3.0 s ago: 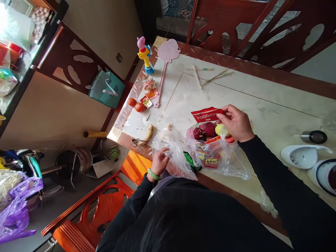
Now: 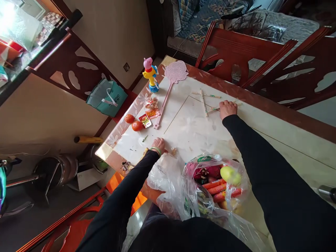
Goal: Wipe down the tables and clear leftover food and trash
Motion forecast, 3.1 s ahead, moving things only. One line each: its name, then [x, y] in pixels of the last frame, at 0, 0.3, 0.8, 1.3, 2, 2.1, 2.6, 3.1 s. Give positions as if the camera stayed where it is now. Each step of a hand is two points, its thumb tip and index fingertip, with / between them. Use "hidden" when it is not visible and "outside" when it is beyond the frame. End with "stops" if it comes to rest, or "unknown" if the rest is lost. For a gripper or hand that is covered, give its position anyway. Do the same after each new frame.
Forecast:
bunch of disposable chopsticks and wrappers: [213, 106] [215, 102] [205, 92] [212, 91] [180, 109] [169, 110] [162, 104] [165, 111]
small red and yellow sachet: [145, 121] [145, 121] [145, 121] [145, 121] [145, 121] [145, 121] [142, 121] [138, 122]
left hand: [167, 153]/[162, 143] [167, 154]/[161, 144] [167, 155]/[162, 144] [169, 155]/[163, 144] [168, 155]/[164, 144] [168, 154]/[164, 144] [153, 130]/[151, 123] [144, 126]/[147, 124]
right hand: [222, 108]/[219, 105] [219, 108]/[220, 104] [207, 94]/[207, 92] [207, 101]/[207, 100] [175, 118]/[178, 120] [165, 121]/[169, 121] [160, 115]/[163, 115] [160, 118]/[164, 119]

